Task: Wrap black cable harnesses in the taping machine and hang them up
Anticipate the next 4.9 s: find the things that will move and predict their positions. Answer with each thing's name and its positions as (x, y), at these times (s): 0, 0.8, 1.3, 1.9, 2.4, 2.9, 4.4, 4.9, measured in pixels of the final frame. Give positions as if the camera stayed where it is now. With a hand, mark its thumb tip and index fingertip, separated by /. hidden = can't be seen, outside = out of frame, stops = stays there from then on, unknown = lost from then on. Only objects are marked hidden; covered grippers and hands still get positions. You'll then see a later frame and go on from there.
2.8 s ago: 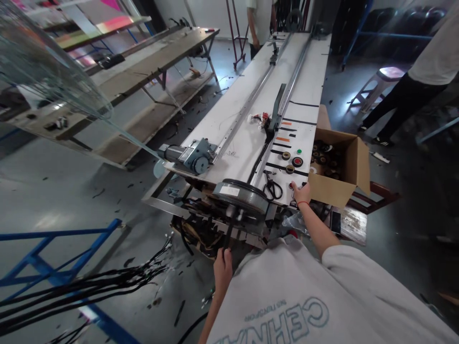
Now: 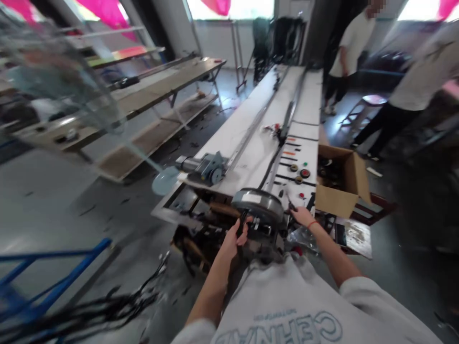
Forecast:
left hand: (242, 216)/(253, 224) (265, 220)/(262, 227) (261, 238)/(258, 245) (255, 257)/(252, 262) (247, 236)/(244, 245) (243, 237)/(243, 239) (251, 237)/(250, 233) (255, 234)/(260, 239)
right hand: (284, 206)/(296, 214) (284, 180)/(282, 186) (299, 168)/(304, 167) (300, 170)/(305, 166) (274, 214)/(267, 209) (248, 222)/(247, 221) (248, 222)/(249, 225) (302, 188)/(312, 190)

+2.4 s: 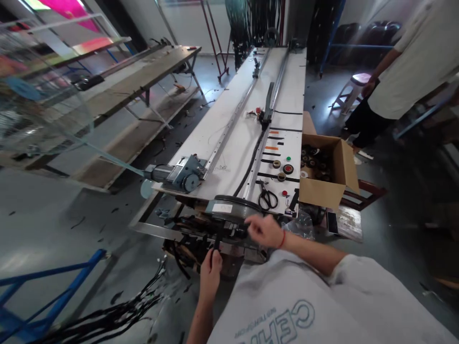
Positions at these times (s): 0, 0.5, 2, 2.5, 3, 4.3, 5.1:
left hand: (220, 250)/(221, 257) (216, 252)/(220, 250) (230, 246)/(230, 241) (236, 240)/(243, 244) (247, 230)/(248, 234) (228, 264)/(228, 270) (223, 250)/(230, 258)
right hand: (249, 222)/(243, 216) (226, 230)/(225, 230) (224, 231)/(227, 233) (284, 187)/(295, 187) (286, 188)/(298, 193) stops

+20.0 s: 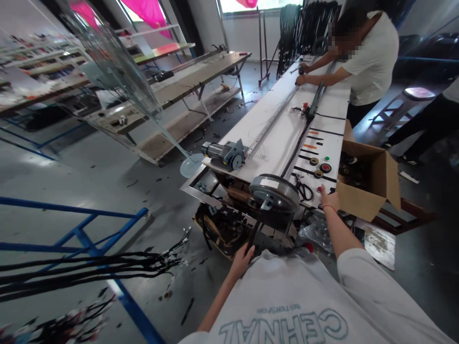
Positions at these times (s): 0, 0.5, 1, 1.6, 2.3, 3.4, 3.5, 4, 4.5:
left hand: (256, 245)/(255, 249) (256, 231)/(256, 237) (261, 214)/(264, 223) (260, 226)/(256, 222) (289, 191)/(284, 174) (286, 188)/(285, 180) stops

